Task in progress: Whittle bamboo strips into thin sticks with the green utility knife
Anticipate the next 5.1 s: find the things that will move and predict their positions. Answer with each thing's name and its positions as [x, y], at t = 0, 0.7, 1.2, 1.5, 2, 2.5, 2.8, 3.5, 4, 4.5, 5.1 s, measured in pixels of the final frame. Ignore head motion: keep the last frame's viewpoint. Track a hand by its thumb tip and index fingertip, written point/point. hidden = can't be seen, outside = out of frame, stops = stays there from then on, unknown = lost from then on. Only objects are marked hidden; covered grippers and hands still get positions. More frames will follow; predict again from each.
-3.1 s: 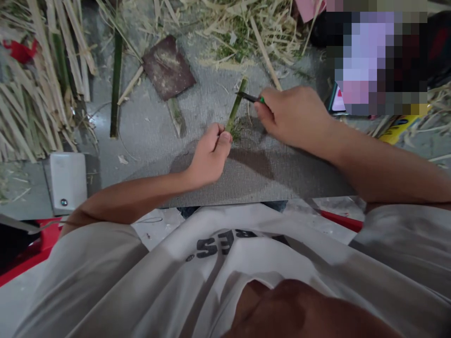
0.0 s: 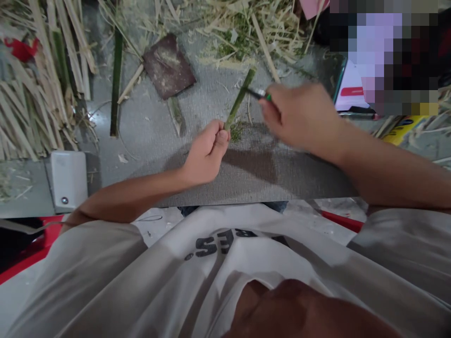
green utility knife: [266, 97] [261, 107] [260, 102] [255, 112] [258, 108] [261, 99] [257, 107] [248, 132] [254, 116] [265, 89] [260, 100]
right hand: [259, 106]/[267, 103] [258, 108]/[267, 107] [255, 109]/[265, 107] [256, 112]/[264, 110] [254, 114]/[262, 113] [253, 118]/[261, 116] [251, 122]/[259, 119] [248, 128]/[255, 127] [252, 119]/[259, 118] [253, 109]/[259, 109] [253, 111]/[263, 109]

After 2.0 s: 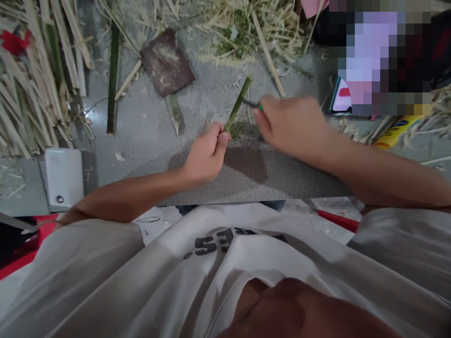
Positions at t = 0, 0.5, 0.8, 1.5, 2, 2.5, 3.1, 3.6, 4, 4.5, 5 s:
green utility knife: [259, 107] [262, 98] [258, 106] [248, 132] [254, 115] [266, 88] [260, 99] [266, 88] [253, 116] [255, 112] [282, 70]
right hand: [254, 113]/[262, 113] [254, 117]/[262, 116] [251, 121]/[259, 119] [249, 127]/[255, 126] [252, 118]/[259, 117] [254, 108]/[259, 108] [254, 110]/[263, 109] [256, 106]/[264, 105] [254, 114]/[259, 111] [254, 110]/[261, 109] [271, 71]/[272, 90]

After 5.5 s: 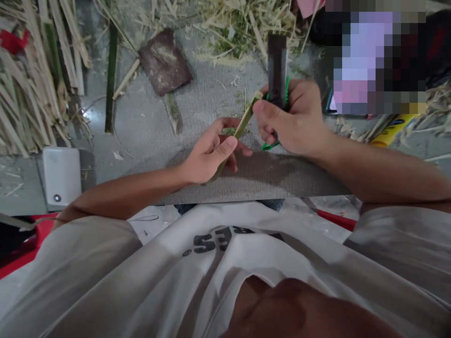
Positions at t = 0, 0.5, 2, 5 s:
green utility knife: [277, 92] [244, 124] [244, 99] [243, 109]
short bamboo strip: [240, 130] [221, 130] [216, 127] [225, 135]
left hand: [243, 136]/[244, 130] [233, 120]/[228, 140] [228, 113]/[230, 137] [233, 123]/[235, 141]
right hand: [243, 103]/[259, 106] [240, 124]/[249, 125] [242, 104]/[243, 96] [241, 116]/[246, 113]

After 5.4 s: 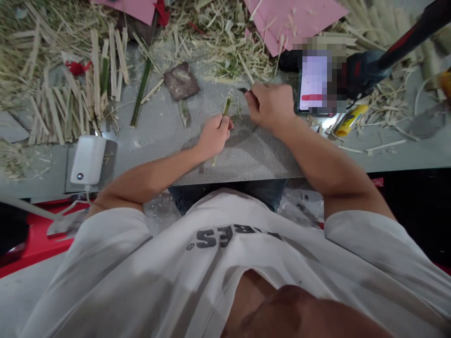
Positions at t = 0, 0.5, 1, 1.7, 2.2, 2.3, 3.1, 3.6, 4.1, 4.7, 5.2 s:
green utility knife: [249, 92] [234, 105] [233, 98] [231, 107] [231, 102] [232, 110] [233, 101] [229, 113] [232, 104] [229, 115] [230, 109]
right hand: [244, 95]/[248, 98] [233, 102]/[239, 104] [233, 103]/[239, 104] [229, 109]/[235, 111] [230, 107]/[235, 109] [231, 108]/[235, 110] [231, 108]/[236, 109] [229, 111]/[234, 114] [230, 111]/[234, 111] [230, 111]/[234, 113] [233, 107]/[238, 107]

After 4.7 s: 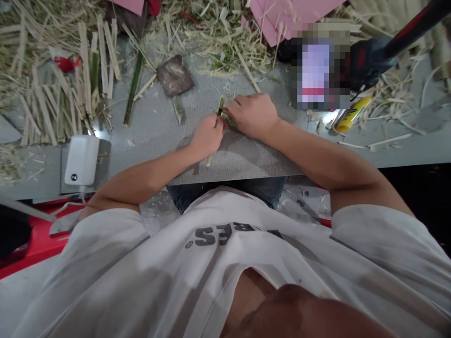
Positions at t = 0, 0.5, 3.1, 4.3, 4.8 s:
green utility knife: [226, 111] [228, 104] hidden [272, 67] [266, 68]
short bamboo strip: [216, 127] [216, 127] [210, 98] [237, 95] [230, 74]
brown sandpaper square: [175, 75] [175, 75] [151, 76] [223, 116] [223, 113]
left hand: [220, 116]/[222, 130] [220, 115]/[222, 130] [189, 80]/[180, 95] [218, 115]/[221, 114] [224, 128]/[223, 112]
right hand: [227, 107]/[231, 108] [230, 102]/[235, 102] [237, 97]/[239, 97] [265, 75]/[268, 54] [239, 97]/[246, 98]

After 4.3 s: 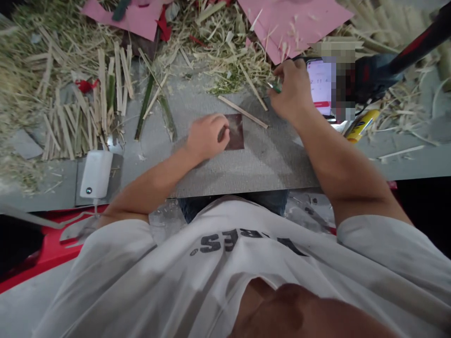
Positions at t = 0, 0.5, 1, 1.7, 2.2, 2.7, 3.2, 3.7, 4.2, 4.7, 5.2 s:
green utility knife: [277, 87] [271, 90] [271, 90] [271, 90] [271, 90] [271, 90] [275, 92] [263, 85] [235, 119] [237, 116] [238, 116]
short bamboo strip: [243, 112] [236, 94] [257, 89] [249, 93] [254, 82] [219, 91] [230, 95] [216, 88] [224, 97] stops
brown sandpaper square: [230, 132] [230, 130] [230, 128] [228, 128] [223, 122] [198, 110] stops
left hand: [225, 130]/[227, 129] [230, 142]/[229, 127] [230, 143]/[231, 125] [231, 142]/[232, 124] [226, 133]/[225, 117] [229, 111]/[229, 116] [225, 117]/[227, 125] [216, 111]/[220, 118] [222, 121]/[223, 125] [220, 118]/[221, 121] [221, 119]/[222, 125]
right hand: [270, 92]/[272, 74] [245, 113]/[251, 113] [237, 118]/[238, 121] [239, 123]/[239, 128] [237, 117]/[239, 122] [238, 132]/[244, 130] [276, 106]/[282, 86] [260, 95]/[260, 87] [233, 129]/[231, 123] [234, 124]/[236, 120] [230, 119]/[237, 119]

